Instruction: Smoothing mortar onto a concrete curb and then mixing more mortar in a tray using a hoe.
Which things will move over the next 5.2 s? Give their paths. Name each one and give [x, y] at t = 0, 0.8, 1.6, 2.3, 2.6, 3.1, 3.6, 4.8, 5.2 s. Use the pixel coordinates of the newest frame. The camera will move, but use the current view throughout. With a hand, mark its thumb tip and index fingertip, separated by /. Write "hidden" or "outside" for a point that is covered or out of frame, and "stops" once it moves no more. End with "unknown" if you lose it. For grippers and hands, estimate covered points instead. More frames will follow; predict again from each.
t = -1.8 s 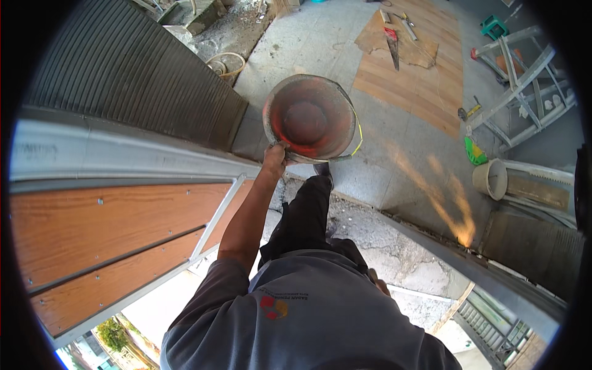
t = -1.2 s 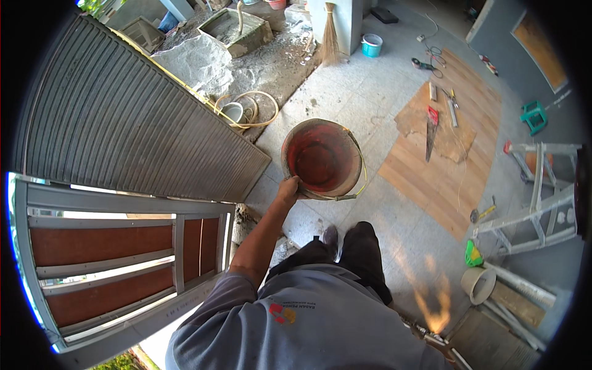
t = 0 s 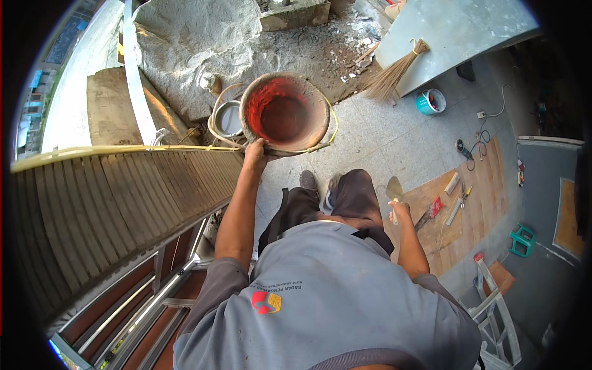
red mortar-stained bucket with yellow handle: [285, 114] [295, 26] [302, 23] [304, 34] stops
wooden-handled trowel: [395, 195] [385, 71] [339, 9] [312, 28] [305, 47] [288, 100] stops
left hand: [265, 139]/[270, 139] [280, 54]/[283, 56] [292, 44]/[291, 48] [297, 47]/[295, 50] [295, 55]/[288, 65] [292, 88]/[295, 94] [287, 21]/[282, 25] outside outside
right hand: [388, 204]/[391, 207] [384, 64]/[388, 68] outside [308, 9]/[313, 11] [301, 27]/[307, 29] [289, 45]/[291, 47] outside outside [269, 1]/[272, 3]

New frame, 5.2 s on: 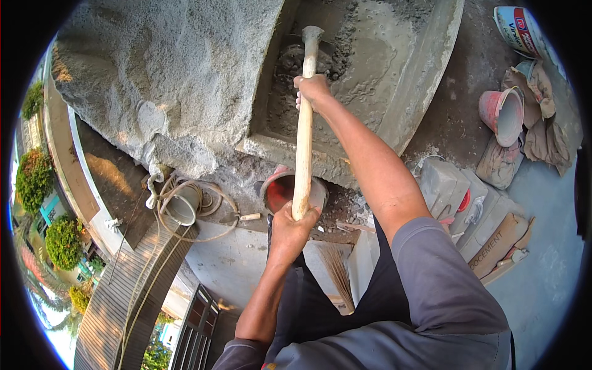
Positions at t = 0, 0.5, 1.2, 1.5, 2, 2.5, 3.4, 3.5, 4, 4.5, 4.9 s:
hoe with long wooden handle: [306, 106] [343, 185] [410, 31] [423, 56] [374, 137] [309, 179] [385, 18] [386, 27] [366, 92] [342, 15] [334, 81]
left hand: [317, 209]/[312, 212] [355, 281]/[349, 278] [404, 97]/[396, 94] [413, 141]/[407, 137] [363, 233]/[357, 227] [286, 283]/[283, 277] [385, 96]/[379, 93] [386, 115]/[379, 113] [353, 203]/[347, 197] [334, 88]/[327, 85] [350, 184]/[345, 183]
right hand: [294, 81]/[297, 86] [333, 159]/[338, 159] outside [412, 27]/[415, 34] [365, 107]/[368, 111] [304, 154]/[308, 157] outside [375, 3]/[379, 9] [357, 76]/[366, 77] outside [323, 62]/[332, 62]

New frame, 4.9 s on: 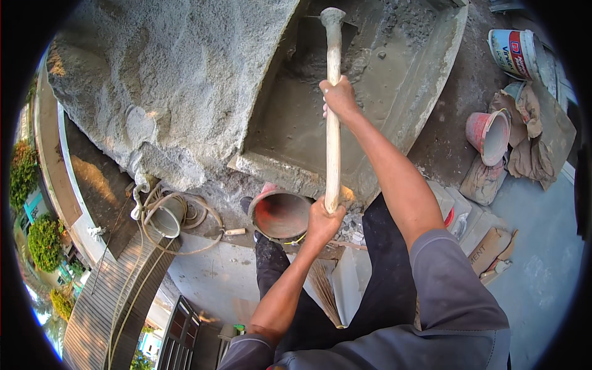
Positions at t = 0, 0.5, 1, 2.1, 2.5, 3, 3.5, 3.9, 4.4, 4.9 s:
hoe with long wooden handle: [333, 104] [340, 192] [414, 61] [382, 153] [354, 186] [336, 209] [386, 101] [359, 156] [371, 180] [385, 189]
left hand: [343, 205]/[338, 205] [345, 282]/[338, 279] [405, 147]/[400, 146] [373, 242]/[364, 237] [348, 270]/[340, 265] [322, 308]/[315, 300] [392, 181]/[379, 177] [384, 232]/[375, 239] [408, 254]/[394, 249] [429, 263]/[414, 254]
right hand: [324, 83]/[331, 83] [333, 177]/[338, 177] [408, 38]/[420, 39] [374, 124]/[376, 130] [348, 158]/[350, 163] [329, 187]/[336, 185] [372, 52]/[375, 58] [340, 124]/[342, 128] [349, 153]/[352, 152] [360, 149]/[365, 152]

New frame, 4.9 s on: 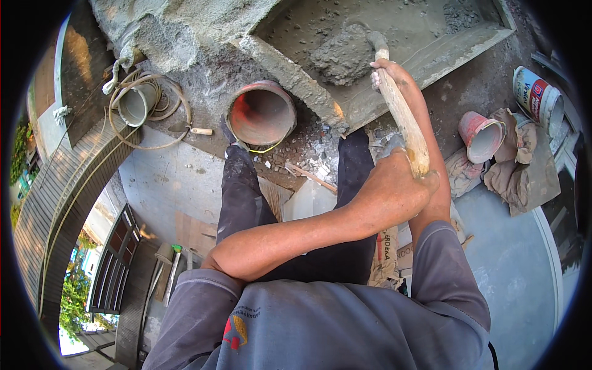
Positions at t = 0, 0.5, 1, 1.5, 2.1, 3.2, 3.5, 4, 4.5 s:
hoe with long wooden handle: [392, 97] [390, 153] [246, 193] [248, 181] [423, 62] [365, 105] [389, 106] [409, 138] [248, 207]
left hand: [428, 175]/[406, 170] [396, 305]/[373, 267] [210, 281]/[207, 264] [207, 263]/[202, 250] [380, 133]/[374, 116] [378, 176]/[362, 171] [424, 179]/[399, 171] [425, 259]/[399, 229] [210, 294]/[208, 275]
right hand: [374, 62]/[376, 68] [382, 86]/[382, 96] [264, 152]/[266, 156] [240, 173]/[243, 175] [434, 29]/[430, 33] [351, 80]/[352, 84] [365, 77]/[368, 78] [388, 78]/[392, 83] [272, 154]/[273, 157]

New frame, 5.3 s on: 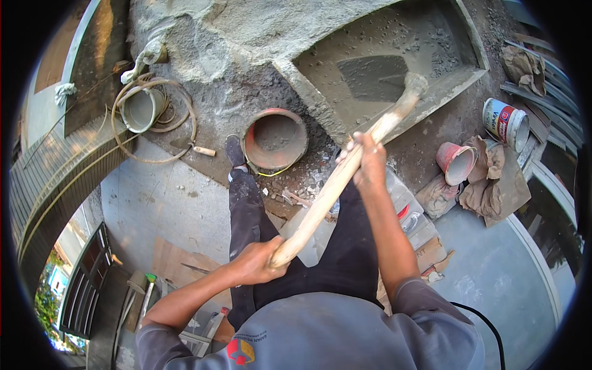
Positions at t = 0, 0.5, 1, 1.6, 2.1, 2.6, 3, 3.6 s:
hoe with long wooden handle: [350, 165] [392, 69] [364, 108] [403, 120] [418, 159] [269, 193] [276, 201] [433, 99]
left hand: [286, 266]/[285, 248] [387, 117]/[374, 112] [384, 166]/[374, 164] [438, 170]/[419, 169] [444, 258]/[416, 243] [216, 271]/[217, 256] [215, 281]/[214, 267] [405, 151]/[400, 135]
right hand: [358, 134]/[358, 138] [388, 44]/[388, 47] [347, 90]/[348, 93] [382, 97]/[383, 100] [398, 120]/[399, 123] [281, 167]/[281, 169] [280, 181]/[280, 185] [439, 73]/[435, 75]

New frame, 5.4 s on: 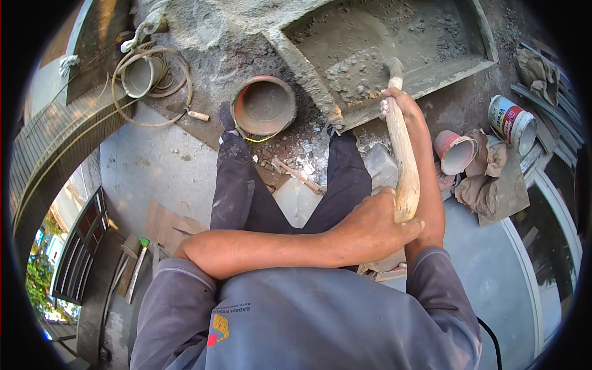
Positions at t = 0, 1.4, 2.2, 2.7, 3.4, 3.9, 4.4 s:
hoe with long wooden handle: [397, 125] [374, 66] [335, 73] [377, 92] [325, 166] [240, 159] [311, 142]
left hand: [416, 223]/[391, 207] [324, 129]/[323, 114] [340, 132]/[333, 129] [408, 149]/[389, 148] [268, 284]/[260, 258] [188, 223]/[189, 213] [267, 258]/[257, 235]
right hand: [381, 91]/[383, 95] [389, 38]/[386, 42] [325, 48]/[326, 52] [361, 71]/[363, 74] [346, 118]/[346, 125] [243, 142]/[245, 145] [322, 107]/[323, 112]

